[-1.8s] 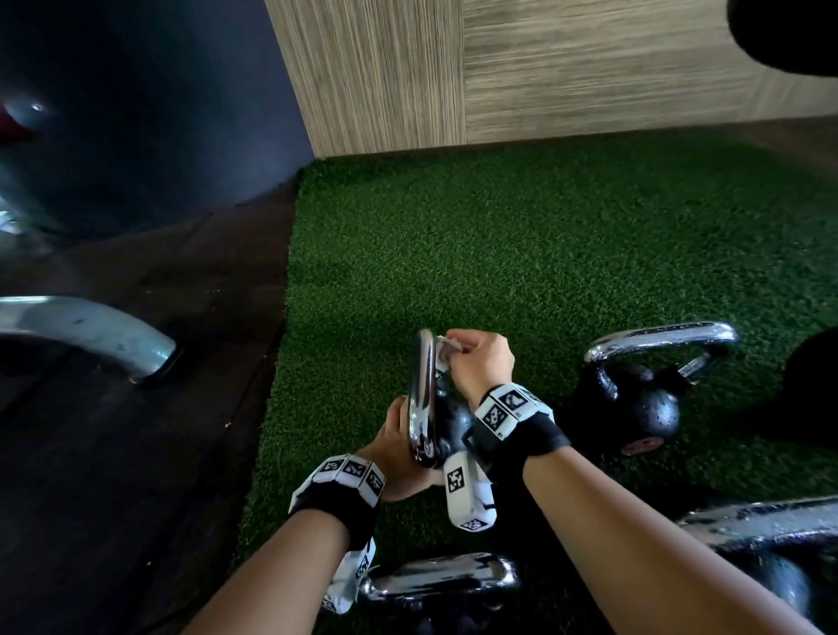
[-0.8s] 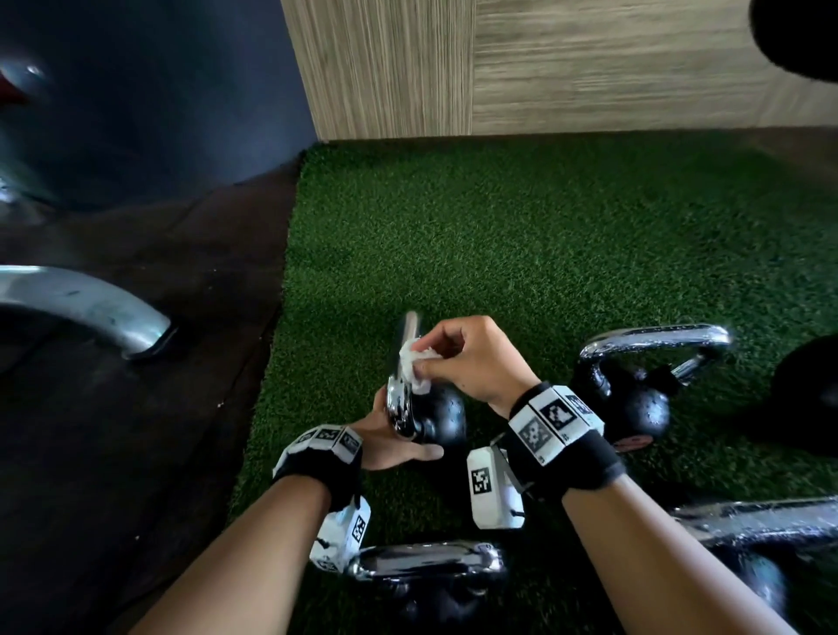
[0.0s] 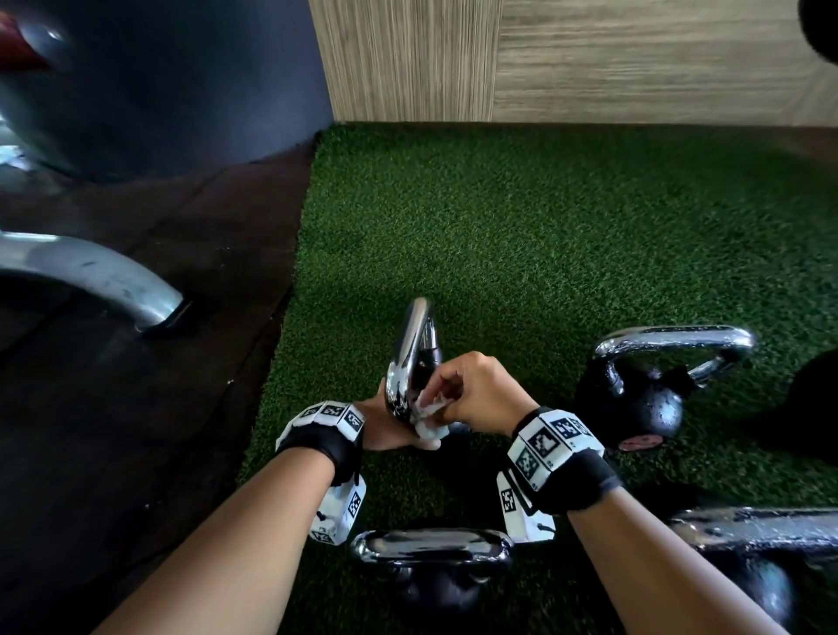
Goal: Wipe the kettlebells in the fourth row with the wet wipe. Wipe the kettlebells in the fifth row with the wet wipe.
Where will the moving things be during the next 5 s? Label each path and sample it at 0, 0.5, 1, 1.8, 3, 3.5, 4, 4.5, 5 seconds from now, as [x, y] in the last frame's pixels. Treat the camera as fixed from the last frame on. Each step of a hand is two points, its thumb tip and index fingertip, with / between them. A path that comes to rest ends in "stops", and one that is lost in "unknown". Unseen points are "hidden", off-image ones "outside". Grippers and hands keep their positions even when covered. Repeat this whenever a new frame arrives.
white wet wipe: [431, 419] [436, 421] [434, 407] [450, 347] [451, 344] [454, 331] [489, 368] [636, 361] [833, 296]
small black kettlebell with chrome handle: [419, 382] [429, 389] [429, 390] [438, 390] [434, 388] [442, 385] [430, 400] [427, 389] [427, 389]
left hand: [432, 443]/[447, 426] [445, 457]/[455, 409] [440, 445]/[441, 415] [435, 451]/[428, 383] [435, 458]/[421, 374] [446, 423]/[432, 383] [388, 375]/[402, 354] [450, 363]/[463, 288] [603, 325]/[632, 314]
right hand: [431, 424]/[423, 405] [441, 415]/[421, 402] [425, 407]/[410, 405] [431, 371]/[456, 356] [445, 338]/[453, 344] [470, 329]/[430, 298] [503, 368]/[496, 368] [641, 364]/[635, 354] [823, 310]/[811, 287]

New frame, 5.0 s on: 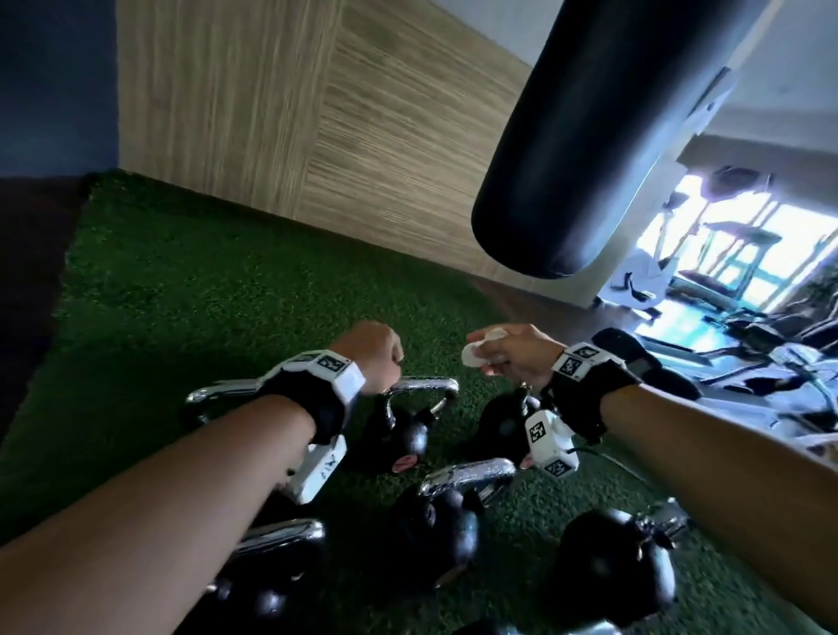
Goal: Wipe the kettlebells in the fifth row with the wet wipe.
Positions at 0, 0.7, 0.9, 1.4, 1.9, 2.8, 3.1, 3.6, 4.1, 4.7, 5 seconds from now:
white wet wipe: [478, 351] [466, 368] [459, 362] [436, 376] [437, 379] [454, 407] [445, 418] [457, 390] [441, 364] [430, 388] [422, 389]
small black kettlebell with chrome handle: [407, 424] [407, 424] [407, 424] [407, 423] [408, 423] [410, 422] [410, 423] [455, 423] [455, 423] [403, 424] [402, 423]
left hand: [389, 362]/[403, 358] [374, 431]/[355, 394] [387, 442]/[353, 403] [404, 444]/[351, 412] [404, 444]/[362, 413] [402, 444]/[361, 410] [403, 443]/[367, 410] [410, 351]/[405, 355] [439, 356]/[441, 349] [430, 382]/[428, 368] [416, 380]/[418, 364]
right hand: [475, 357]/[471, 347] [467, 374]/[463, 371] [461, 363]/[455, 353] [448, 370]/[432, 368] [441, 377]/[442, 381] [454, 407]/[451, 396] [448, 419]/[447, 415] [459, 395]/[458, 387] [445, 364]/[454, 332] [425, 426]/[425, 415] [425, 422]/[426, 413]

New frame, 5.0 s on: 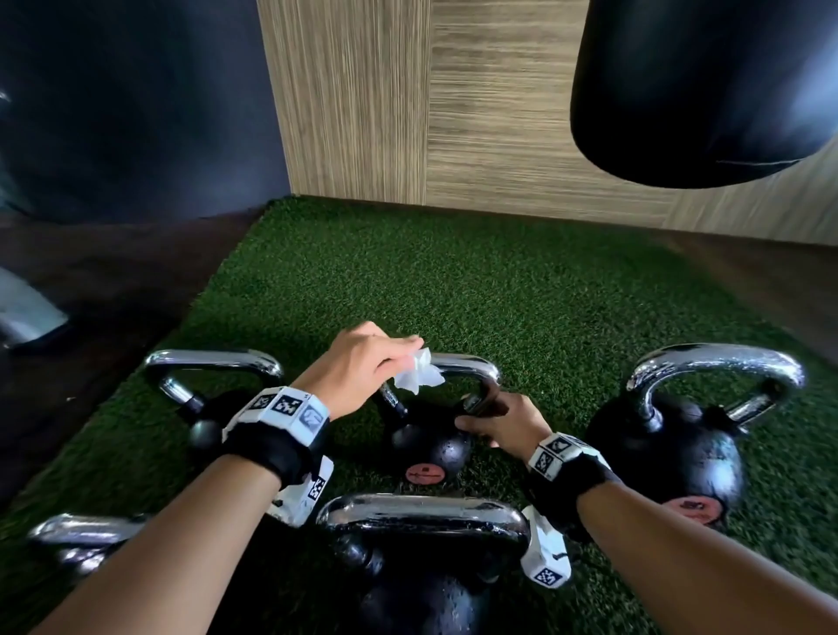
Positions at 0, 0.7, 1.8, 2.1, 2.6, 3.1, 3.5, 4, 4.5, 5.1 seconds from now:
white wet wipe: [419, 372] [368, 385] [425, 369] [425, 360] [422, 362] [425, 338] [423, 368] [414, 408] [407, 448] [401, 371]
left hand: [405, 357]/[418, 335] [358, 391]/[363, 381] [429, 372]/[421, 376] [429, 376]/[420, 370] [431, 353]/[422, 358] [420, 349]/[422, 336] [416, 377]/[413, 366] [403, 416]/[408, 400] [408, 442]/[410, 434] [399, 372]/[406, 358]
right hand: [454, 422]/[466, 409] [457, 422]/[469, 414] [460, 457]/[456, 456] [442, 417]/[454, 413] [435, 427]/[445, 415] [435, 426]/[444, 413] [437, 425]/[445, 418] [436, 429]/[444, 420] [437, 429]/[444, 413] [448, 331]/[446, 317]

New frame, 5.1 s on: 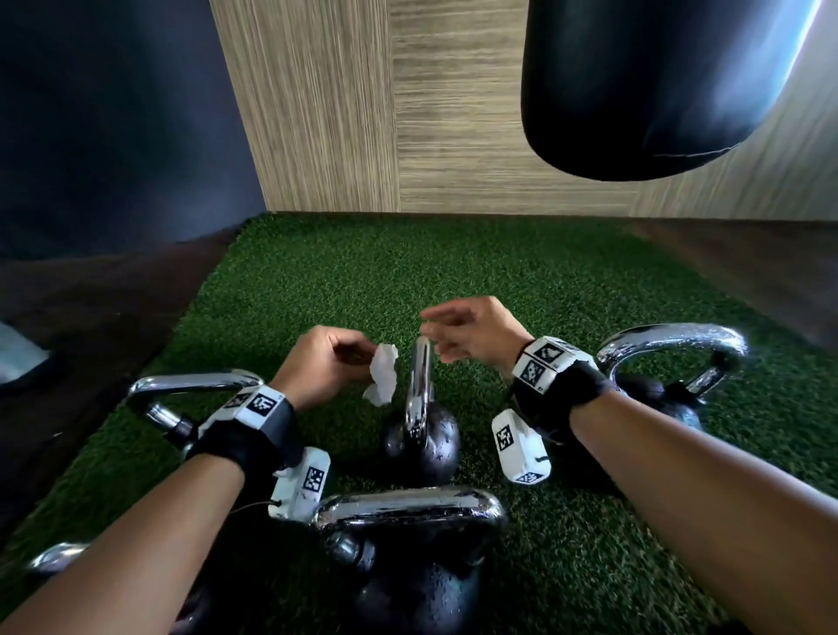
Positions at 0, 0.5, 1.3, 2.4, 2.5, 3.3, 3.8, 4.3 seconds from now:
white wet wipe: [381, 374] [394, 342] [436, 373] [413, 360] [410, 372] [406, 422] [416, 424] [412, 392]
left hand: [380, 376]/[384, 361] [377, 366]/[380, 325] [432, 470]/[431, 425] [427, 451]/[421, 408] [423, 449]/[418, 422] [426, 450]/[437, 432] [423, 463]/[419, 446] [421, 468]/[418, 395]
right hand: [422, 333]/[419, 320] [401, 346]/[398, 326] [434, 381]/[436, 382] [423, 365]/[412, 351] [416, 373]/[404, 358] [412, 422]/[404, 407] [423, 425]/[408, 428] [416, 408]/[402, 401]

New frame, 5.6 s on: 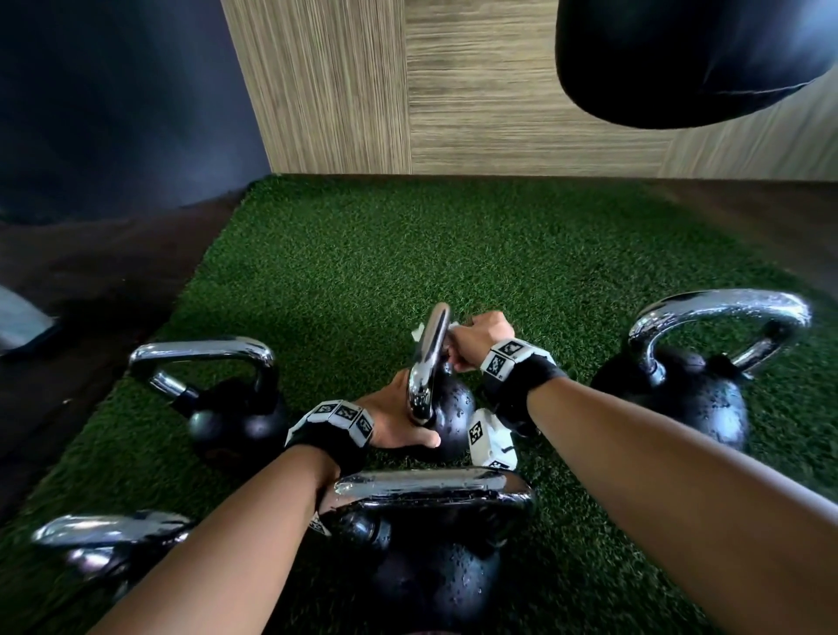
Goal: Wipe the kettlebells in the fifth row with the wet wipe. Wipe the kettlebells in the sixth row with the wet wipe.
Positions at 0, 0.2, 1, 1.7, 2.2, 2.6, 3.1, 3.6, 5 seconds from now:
white wet wipe: [432, 334] [419, 351] [464, 355] [455, 376] [425, 484] [455, 486] [529, 485] [522, 537] [423, 491]
small black kettlebell with chrome handle: [435, 393] [435, 395] [427, 397] [420, 421] stops
left hand: [437, 442]/[429, 391] [441, 457]/[440, 397] [375, 375]/[401, 335] [305, 413]/[358, 374] [429, 615]/[404, 524] [432, 602]/[409, 513] [430, 603]/[409, 551] [429, 614]/[400, 552] [422, 467]/[430, 437]
right hand: [439, 338]/[448, 351] [439, 356]/[448, 368] [463, 330]/[479, 328] [458, 375]/[462, 348] [424, 476]/[411, 459] [475, 460]/[442, 457] [548, 475]/[519, 471] [530, 538]/[539, 541] [527, 565]/[492, 492]

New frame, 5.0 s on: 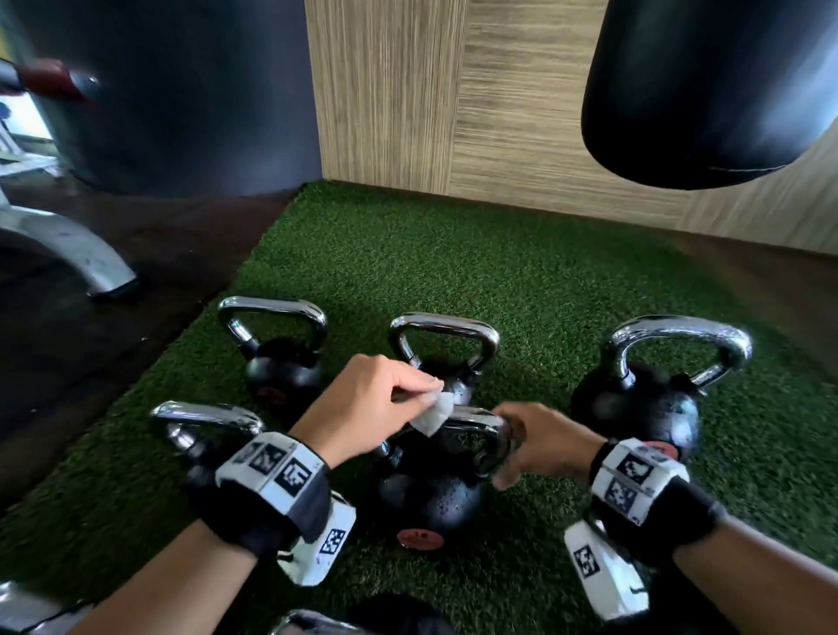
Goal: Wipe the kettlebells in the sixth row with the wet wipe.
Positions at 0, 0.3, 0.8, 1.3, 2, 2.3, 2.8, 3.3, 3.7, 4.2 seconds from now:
white wet wipe: [433, 412] [413, 410] [364, 415] [357, 443] [384, 432] [428, 411] [432, 389] [432, 398] [424, 450] [416, 493]
medium black kettlebell with chrome handle: [431, 478] [432, 477] [430, 474] [429, 473] [438, 468] [439, 461] stops
left hand: [435, 395]/[443, 378] [410, 397]/[417, 383] [355, 411]/[369, 390] [349, 444]/[356, 423] [389, 417]/[385, 420] [433, 389]/[430, 400] [438, 383]/[441, 373] [441, 390]/[445, 371] [426, 441]/[427, 429] [420, 496]/[420, 478]
right hand: [499, 490]/[481, 439] [455, 485]/[460, 452] [455, 481]/[460, 452] [453, 483]/[460, 452] [478, 516]/[484, 491] [460, 518]/[458, 513] [437, 459]/[458, 427] stops

